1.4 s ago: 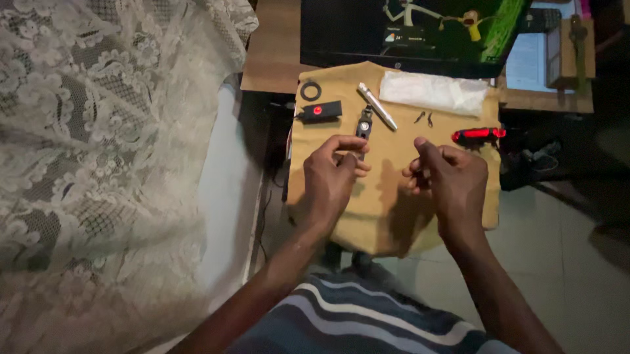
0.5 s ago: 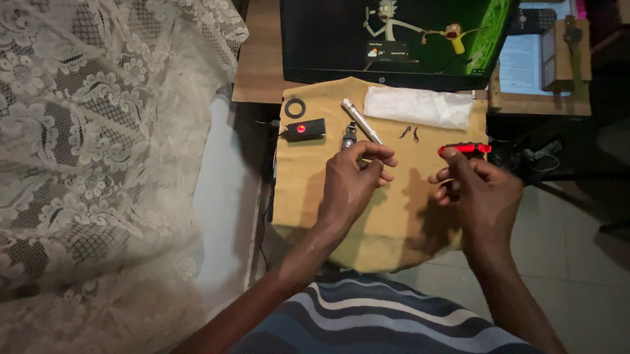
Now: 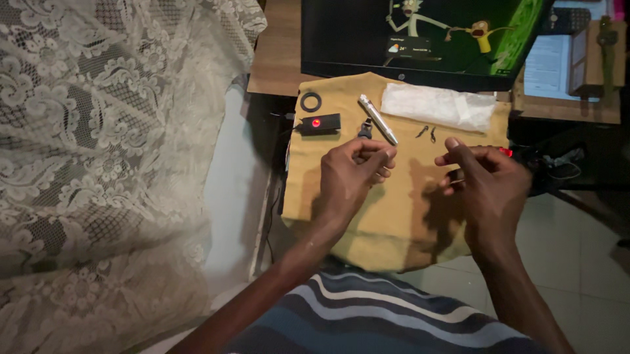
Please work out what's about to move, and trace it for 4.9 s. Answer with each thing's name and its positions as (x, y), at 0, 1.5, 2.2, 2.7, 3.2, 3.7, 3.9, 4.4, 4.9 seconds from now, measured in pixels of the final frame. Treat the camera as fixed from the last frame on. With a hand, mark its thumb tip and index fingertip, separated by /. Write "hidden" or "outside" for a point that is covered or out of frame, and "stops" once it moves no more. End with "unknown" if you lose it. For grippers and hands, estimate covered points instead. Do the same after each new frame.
left hand: (391, 149)/(390, 151) (298, 135)/(325, 166) (284, 139)/(310, 162) (294, 141)/(318, 161) (302, 148)/(326, 154) (308, 151)/(331, 171) (315, 156)/(331, 175) (309, 153)/(323, 174) (306, 153)/(324, 167)
right hand: (451, 142)/(448, 154) (398, 124)/(393, 143) (377, 128)/(373, 144) (381, 129)/(377, 144) (394, 135)/(383, 141) (404, 129)/(400, 168) (415, 133)/(400, 167) (407, 139)/(385, 158) (430, 139)/(418, 154)

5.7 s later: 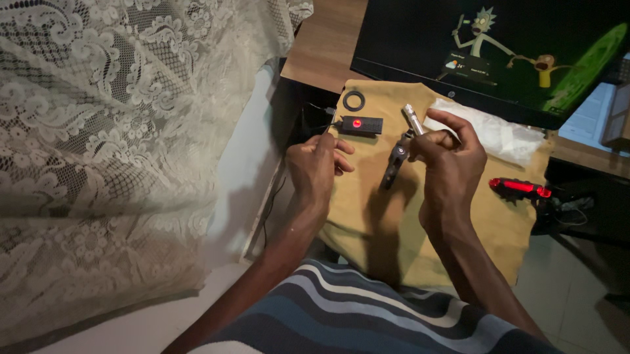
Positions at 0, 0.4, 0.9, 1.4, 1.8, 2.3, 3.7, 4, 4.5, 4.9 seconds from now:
left hand: (330, 136)/(346, 150) (329, 134)/(346, 149) (327, 136)/(345, 150) (309, 127)/(325, 136) (325, 116)/(319, 120) (335, 113)/(330, 112) (335, 109)/(326, 108) stops
right hand: (411, 145)/(432, 112) (409, 155)/(405, 144) (428, 154)/(410, 149) (439, 146)/(433, 141) (420, 138)/(407, 135) (392, 141)/(391, 126) (380, 143)/(409, 90) stops

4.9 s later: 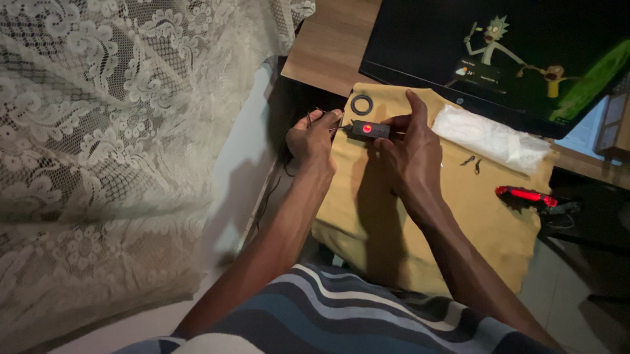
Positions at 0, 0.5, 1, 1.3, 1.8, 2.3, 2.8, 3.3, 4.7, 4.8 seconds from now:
black bicycle headlight: (371, 130) (368, 131) (390, 126) (429, 143) (449, 157) (454, 169) (460, 170) stops
short black USB cable: (338, 125) (330, 124) (342, 121) (390, 146) (438, 173) (445, 186) (454, 192) (454, 190) hidden hidden
left hand: (336, 114)/(323, 112) (324, 104)/(311, 102) (323, 109)/(325, 111) (366, 121)/(375, 133) (405, 122)/(412, 143) (417, 160)/(415, 162) (423, 164)/(423, 168) (429, 170)/(425, 172) (437, 162)/(426, 163) (438, 162)/(428, 163)
right hand: (383, 147)/(410, 93) (381, 144)/(405, 96) (398, 144)/(419, 107) (445, 157)/(456, 126) (462, 173)/(472, 143) (468, 182)/(475, 154) (466, 174)/(468, 153) (464, 174)/(464, 158) (454, 172)/(467, 149) (454, 173)/(468, 149)

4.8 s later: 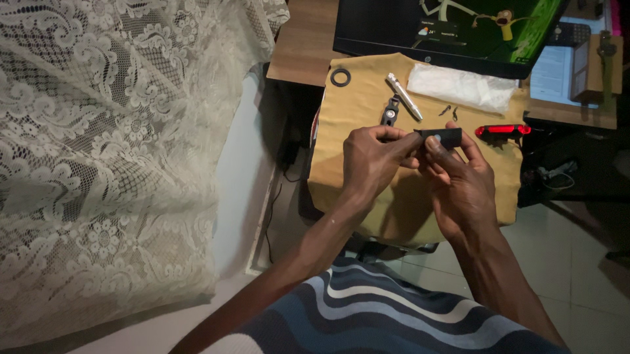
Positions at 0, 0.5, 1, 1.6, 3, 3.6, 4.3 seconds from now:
black bicycle headlight: (440, 139) (441, 140) (443, 140) (443, 142) (443, 140) (446, 139) (478, 138)
left hand: (419, 137)/(412, 142) (419, 137)/(412, 143) (420, 136)/(415, 142) (422, 136)/(416, 144) (421, 137)/(415, 143) (420, 138)/(417, 145) (394, 135)/(403, 142)
right hand: (435, 146)/(448, 123) (436, 144)/(447, 125) (439, 146)/(450, 126) (440, 146)/(452, 128) (439, 146)/(451, 128) (441, 143)/(453, 125) (478, 143)/(485, 135)

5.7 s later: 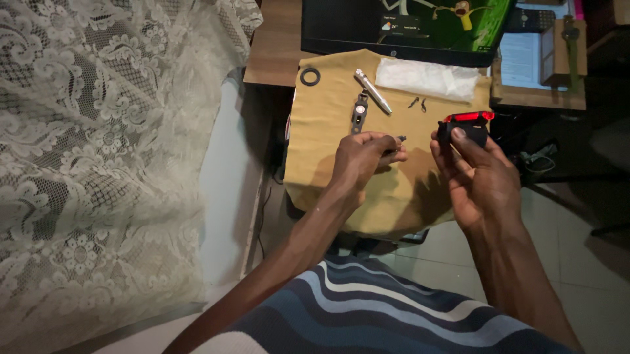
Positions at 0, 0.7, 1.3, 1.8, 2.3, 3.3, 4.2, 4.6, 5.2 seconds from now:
black bicycle headlight: (464, 135) (460, 135) (460, 137) (456, 139) (454, 138) (453, 139) (438, 139) (421, 137) (413, 138)
short black USB cable: (400, 141) (400, 140) (402, 141) (408, 137) (413, 119) (415, 127) (422, 129) stops
left hand: (393, 142)/(397, 145) (397, 141)/(397, 143) (396, 144)/(397, 144) (401, 144)/(396, 142) (407, 126)/(407, 115) (398, 126)/(416, 104) (365, 115)/(369, 100) (346, 144)/(353, 128) (364, 146)/(372, 134)
right hand: (459, 133)/(458, 128) (457, 136)/(458, 130) (456, 137)/(457, 131) (453, 139)/(453, 132) (452, 138)/(454, 131) (453, 139)/(453, 133) (445, 138)/(444, 134) (434, 141)/(429, 134) (422, 144)/(427, 131)

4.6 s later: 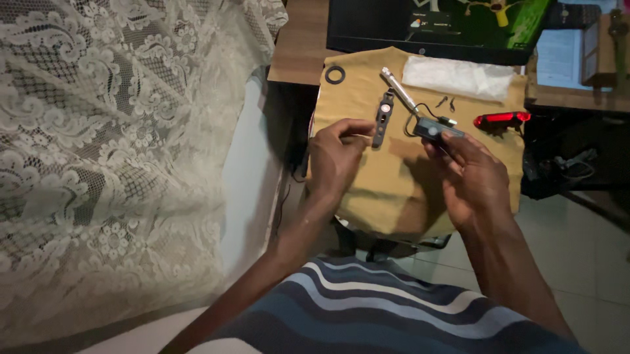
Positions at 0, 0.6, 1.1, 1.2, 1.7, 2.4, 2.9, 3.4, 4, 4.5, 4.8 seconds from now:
black bicycle headlight: (438, 133) (430, 134) (431, 130) (430, 130) (429, 127) (430, 126) (433, 125) (435, 127) (434, 121) (432, 119) (430, 118)
black rubber strap mount: (383, 117) (383, 117) (383, 117) (383, 117) (395, 110) (394, 103) (389, 102) (393, 124) (399, 122) stops
left hand: (362, 139)/(370, 124) (380, 141)/(388, 130) (383, 134)/(387, 127) (386, 130)/(386, 123) (396, 115)/(380, 94) (391, 116)/(380, 84) (384, 109)/(372, 88) (379, 115)/(384, 107) (379, 113)/(390, 105) (383, 111)/(394, 107) (385, 112)/(396, 106)
right hand: (451, 136)/(446, 131) (439, 140)/(445, 127) (429, 145)/(437, 133) (431, 144)/(436, 135) (438, 137)/(436, 138) (438, 133)/(435, 136) (441, 133)/(436, 136) (445, 130)/(433, 131) (452, 124)/(432, 121) (452, 122)/(430, 113) (449, 119)/(429, 115)

